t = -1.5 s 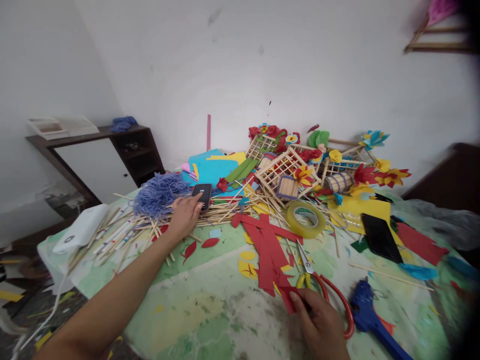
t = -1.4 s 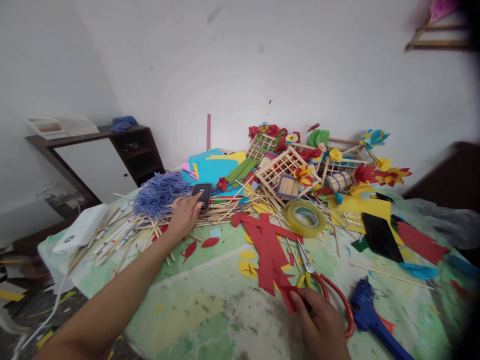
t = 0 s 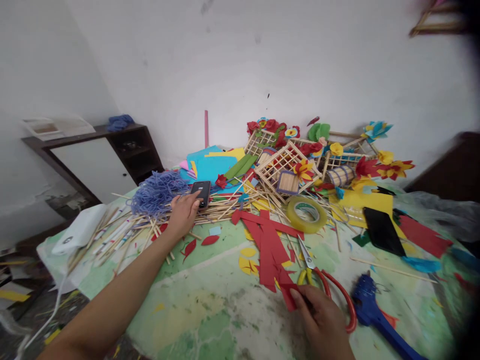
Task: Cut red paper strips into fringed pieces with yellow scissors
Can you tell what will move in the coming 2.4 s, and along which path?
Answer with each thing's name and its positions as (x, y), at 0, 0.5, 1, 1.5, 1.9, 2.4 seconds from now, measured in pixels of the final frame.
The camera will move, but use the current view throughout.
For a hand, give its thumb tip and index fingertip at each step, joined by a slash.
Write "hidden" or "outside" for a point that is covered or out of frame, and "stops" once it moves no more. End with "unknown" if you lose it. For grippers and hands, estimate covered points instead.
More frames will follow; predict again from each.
small folded red paper piece: (289, 296) (289, 296) (289, 296) (291, 292) (284, 284) (281, 278)
left hand: (198, 202)/(202, 193) (197, 201)/(201, 193) (200, 203)/(203, 193) (301, 291)/(301, 279) (293, 281)/(291, 277) (287, 279)/(284, 264)
right hand: (291, 293)/(289, 297) (292, 293)/(289, 298) (292, 294)/(290, 300) (299, 289)/(293, 276) (301, 293)/(294, 279) (322, 289)/(324, 277)

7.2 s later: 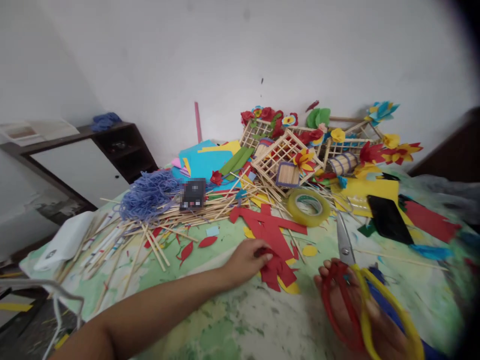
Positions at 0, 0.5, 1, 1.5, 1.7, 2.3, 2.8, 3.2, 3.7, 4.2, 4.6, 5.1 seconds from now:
scissors with yellow and red handles: (333, 281) (346, 291) (324, 289) (307, 289) (307, 290) (305, 287) (304, 289) stops
small folded red paper piece: (266, 256) (264, 248) stops
left hand: (271, 256)/(271, 256) (271, 247)/(269, 251) (274, 253)/(268, 247) (275, 257)/(269, 241) (274, 256)/(267, 238) (276, 258)/(268, 238) (274, 257)/(268, 238) (274, 256)/(268, 237) stops

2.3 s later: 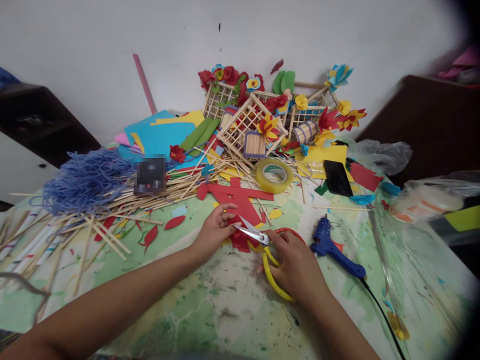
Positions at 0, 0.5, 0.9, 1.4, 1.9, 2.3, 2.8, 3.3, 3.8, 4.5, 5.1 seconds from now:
left hand: (243, 225)/(236, 208) (241, 224)/(236, 208) (242, 223)/(236, 207) (241, 222)/(234, 206) (237, 217)/(231, 204) (236, 216)/(231, 203) (240, 222)/(234, 204) (240, 222)/(234, 204) (240, 221)/(234, 204) (236, 217)/(230, 201) (239, 221)/(232, 203)

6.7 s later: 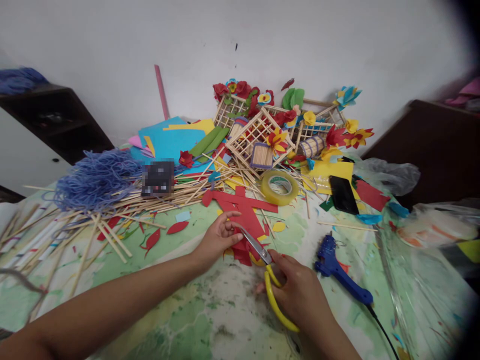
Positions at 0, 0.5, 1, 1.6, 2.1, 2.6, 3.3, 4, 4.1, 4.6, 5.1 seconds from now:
left hand: (244, 235)/(240, 216) (244, 233)/(238, 214) (242, 229)/(235, 211) (242, 228)/(235, 211) (242, 228)/(235, 211) (240, 226)/(234, 210) (240, 227)/(235, 211) (240, 227)/(235, 211) (240, 227)/(236, 212) (240, 228)/(236, 212) (244, 231)/(238, 213)

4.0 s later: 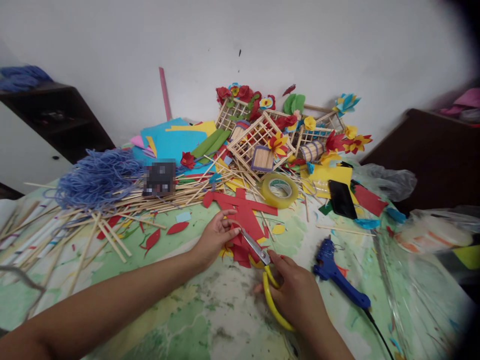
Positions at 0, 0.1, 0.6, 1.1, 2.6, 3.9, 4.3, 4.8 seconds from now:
right hand: (263, 280)/(266, 251) (262, 280)/(266, 251) (264, 277)/(266, 250) (264, 279)/(267, 249) (266, 281)/(265, 251) (273, 280)/(267, 253) (271, 278)/(267, 253) (268, 279)/(267, 253)

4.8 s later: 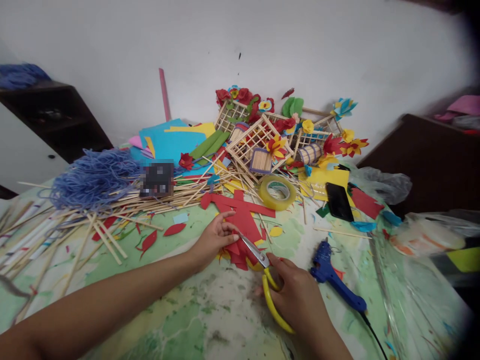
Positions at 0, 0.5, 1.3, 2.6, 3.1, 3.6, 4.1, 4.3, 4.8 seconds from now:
scissors with yellow and red handles: (269, 267) (268, 267) (270, 263) (280, 263) (273, 268) stops
small folded red paper piece: (234, 231) (234, 232) (252, 253) (248, 245) (239, 234) stops
left hand: (240, 235)/(235, 213) (240, 237)/(236, 213) (260, 269)/(256, 230) (256, 254)/(248, 221) (245, 238)/(237, 211) stops
right hand: (265, 281)/(265, 254) (265, 281)/(264, 255) (262, 272)/(264, 250) (274, 275)/(274, 254) (272, 280)/(270, 258) stops

